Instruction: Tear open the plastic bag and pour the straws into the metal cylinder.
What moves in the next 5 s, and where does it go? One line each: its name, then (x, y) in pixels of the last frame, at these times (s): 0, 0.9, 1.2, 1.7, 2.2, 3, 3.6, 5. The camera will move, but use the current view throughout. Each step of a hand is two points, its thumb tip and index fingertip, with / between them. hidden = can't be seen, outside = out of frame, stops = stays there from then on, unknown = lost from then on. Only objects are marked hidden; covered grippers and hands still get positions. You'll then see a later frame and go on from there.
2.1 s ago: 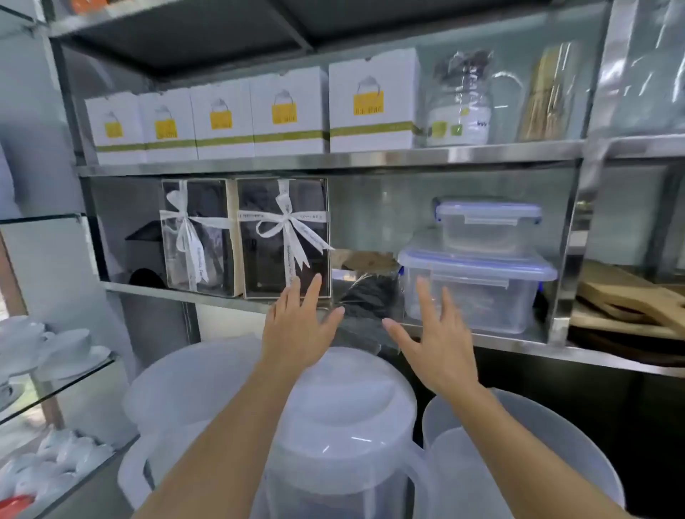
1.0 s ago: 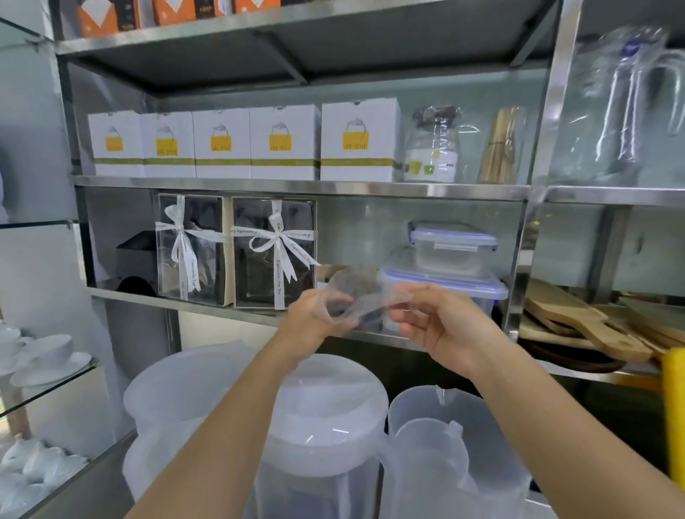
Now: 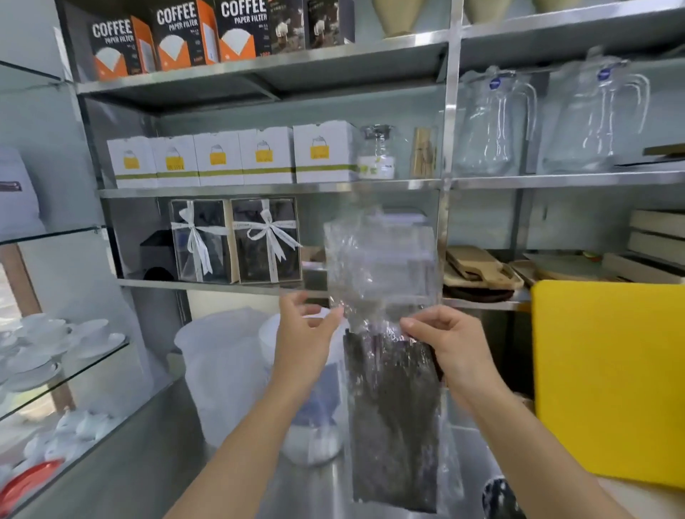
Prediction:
clear plastic bag: (387, 348) (421, 450) (454, 423) (441, 472) (441, 438) (458, 428) (434, 421) (484, 385)
bundle of black straws: (393, 417) outside outside outside outside (469, 518) outside outside
left hand: (343, 304)/(316, 288) (347, 390)/(358, 381) (419, 412)/(416, 422) (381, 394)/(396, 397) (445, 391)/(358, 273) (452, 361)/(454, 363) (518, 370)/(472, 351) (389, 329)/(387, 328)
right hand: (397, 323)/(402, 323) (441, 394)/(491, 408) (466, 397)/(511, 413) (446, 410)/(433, 383) (461, 432)/(458, 432) (533, 453)/(521, 446) (565, 385)/(556, 403) (599, 419)/(579, 422)

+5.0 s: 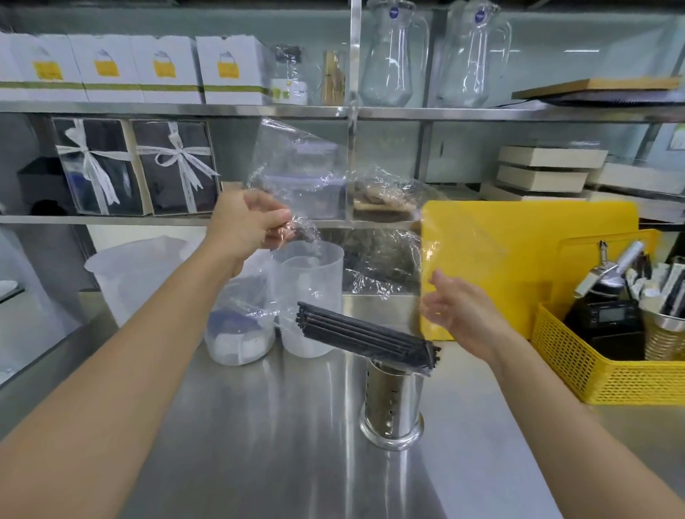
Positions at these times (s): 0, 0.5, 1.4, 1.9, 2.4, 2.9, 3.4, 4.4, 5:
clear plastic bag: (359, 251) (377, 243) (463, 282) (500, 284) (480, 292) (504, 301) (489, 265) (409, 255) (386, 227)
bundle of black straws: (366, 338) (390, 321) (480, 337) (544, 353) (500, 347) (478, 339) (484, 316) (401, 348) (401, 348)
left hand: (288, 216)/(286, 213) (296, 216)/(294, 214) (355, 262)/(355, 258) (393, 284)/(392, 276) (305, 263)/(309, 256) (460, 317)/(444, 212) (472, 322)/(482, 226) (346, 272)/(359, 261) (318, 243)/(323, 238)
right hand: (432, 268)/(425, 278) (468, 280)/(454, 276) (554, 301)/(552, 306) (620, 308)/(621, 315) (596, 296)/(591, 299) (565, 272)/(564, 270) (529, 239)/(518, 237) (494, 240)/(497, 232) (465, 203)/(457, 206)

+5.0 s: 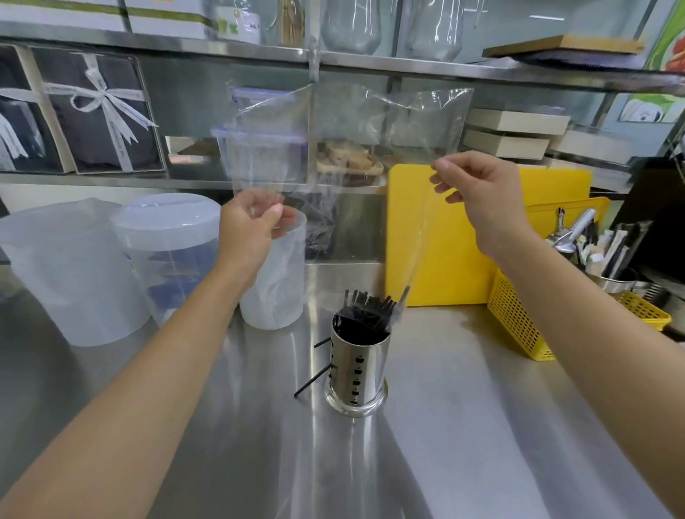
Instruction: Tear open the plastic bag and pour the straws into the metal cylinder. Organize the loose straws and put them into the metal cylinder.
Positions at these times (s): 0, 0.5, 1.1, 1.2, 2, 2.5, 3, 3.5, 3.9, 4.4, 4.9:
clear plastic bag: (353, 187) (338, 165) (417, 253) (422, 278) (598, 422) (540, 485) (533, 449) stops
single black straw: (312, 381) (312, 381) (312, 381) (312, 381) (312, 381) (312, 381) (312, 381) (312, 381) (321, 368) (288, 380) (285, 327)
left hand: (275, 206)/(281, 201) (258, 173)/(265, 163) (300, 200)/(279, 172) (305, 221)/(310, 196) (505, 415)/(505, 410) (501, 477)/(481, 462) (437, 441)/(425, 447) (313, 373)/(311, 379) (320, 366)/(320, 353) (301, 372)/(305, 373) (295, 342)/(299, 334)
right hand: (439, 162)/(431, 165) (430, 174)/(424, 178) (506, 194)/(486, 189) (523, 227)/(495, 231) (665, 369)/(678, 397) (599, 442)/(610, 464) (575, 415)/(583, 421) (409, 369)/(411, 362) (361, 365)/(391, 333) (341, 371)/(378, 326) (342, 368)/(376, 326)

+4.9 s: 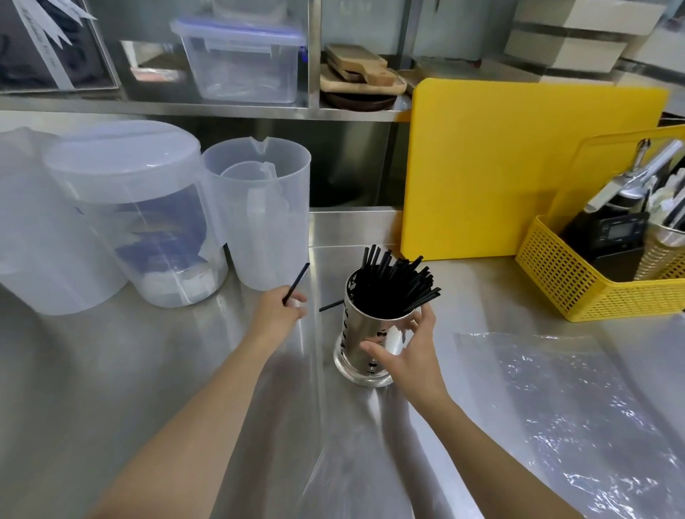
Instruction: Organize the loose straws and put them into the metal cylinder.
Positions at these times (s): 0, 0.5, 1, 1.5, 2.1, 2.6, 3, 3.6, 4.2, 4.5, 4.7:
single black straw: (289, 294) (305, 303) (242, 294) (321, 251) (409, 187) (399, 270) hidden hidden hidden hidden hidden
single black straw: (332, 306) (331, 305) (281, 260) (352, 190) (439, 118) (414, 231) hidden hidden hidden hidden hidden
left hand: (301, 310)/(307, 301) (322, 316)/(323, 310) (253, 299)/(258, 303) (342, 245)/(354, 254) (424, 191)/(437, 197) (418, 280)/(424, 257) (392, 280)/(399, 268) (397, 283)/(396, 234) (389, 259)/(380, 256) (387, 267)/(382, 248) (380, 265)/(380, 254)
right hand: (361, 347)/(405, 298) (365, 347)/(405, 299) (366, 340)/(399, 306) (371, 307)/(373, 324) (416, 137)/(423, 147) (388, 259)/(402, 265) (403, 251)/(406, 246) (395, 281)/(395, 254) (388, 256)/(393, 254) (387, 265)/(387, 256) (385, 263)/(388, 257)

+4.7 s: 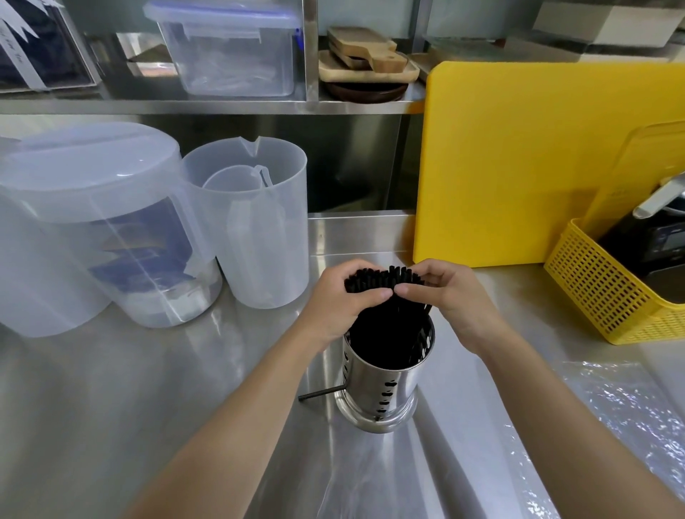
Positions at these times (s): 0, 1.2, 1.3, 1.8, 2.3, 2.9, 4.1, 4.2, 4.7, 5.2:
single black straw: hidden hidden hidden (366, 256) (372, 234) (483, 208) hidden hidden hidden hidden
left hand: (389, 290)/(389, 277) (383, 292)/(376, 256) (385, 293)/(379, 258) (371, 277)/(373, 258) (377, 230)/(379, 219) (320, 226)/(302, 219) (402, 279)/(393, 276) (398, 294)/(388, 269) (385, 286)/(389, 268) (386, 281)/(391, 264)
right hand: (394, 289)/(398, 281) (379, 272)/(377, 264) (363, 273)/(359, 269) (360, 225)/(361, 230) (394, 176)/(382, 155) (495, 168)/(491, 185) (402, 283)/(404, 290) (405, 291)/(404, 295) (389, 302)/(394, 296) (388, 287)/(390, 291)

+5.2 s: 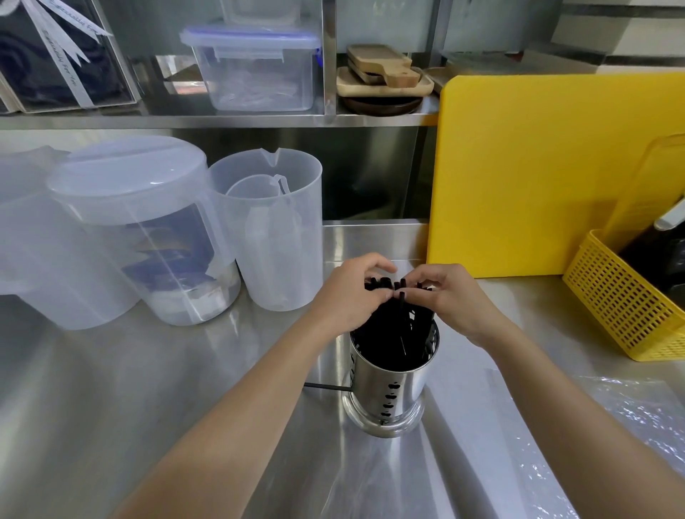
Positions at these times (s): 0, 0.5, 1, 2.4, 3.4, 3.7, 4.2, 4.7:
left hand: (394, 285)/(399, 270) (427, 307)/(399, 289) (415, 284)/(400, 292) (299, 276)/(305, 267) (362, 315)/(351, 307) (362, 305)/(359, 311) (354, 299)/(353, 305) (344, 285)/(345, 290)
right hand: (396, 291)/(397, 295) (400, 293)/(401, 296) (404, 285)/(409, 285) (456, 216)/(460, 236) (401, 279)/(403, 282) (392, 287)/(391, 291) (388, 283)/(386, 290) (345, 304)/(346, 283)

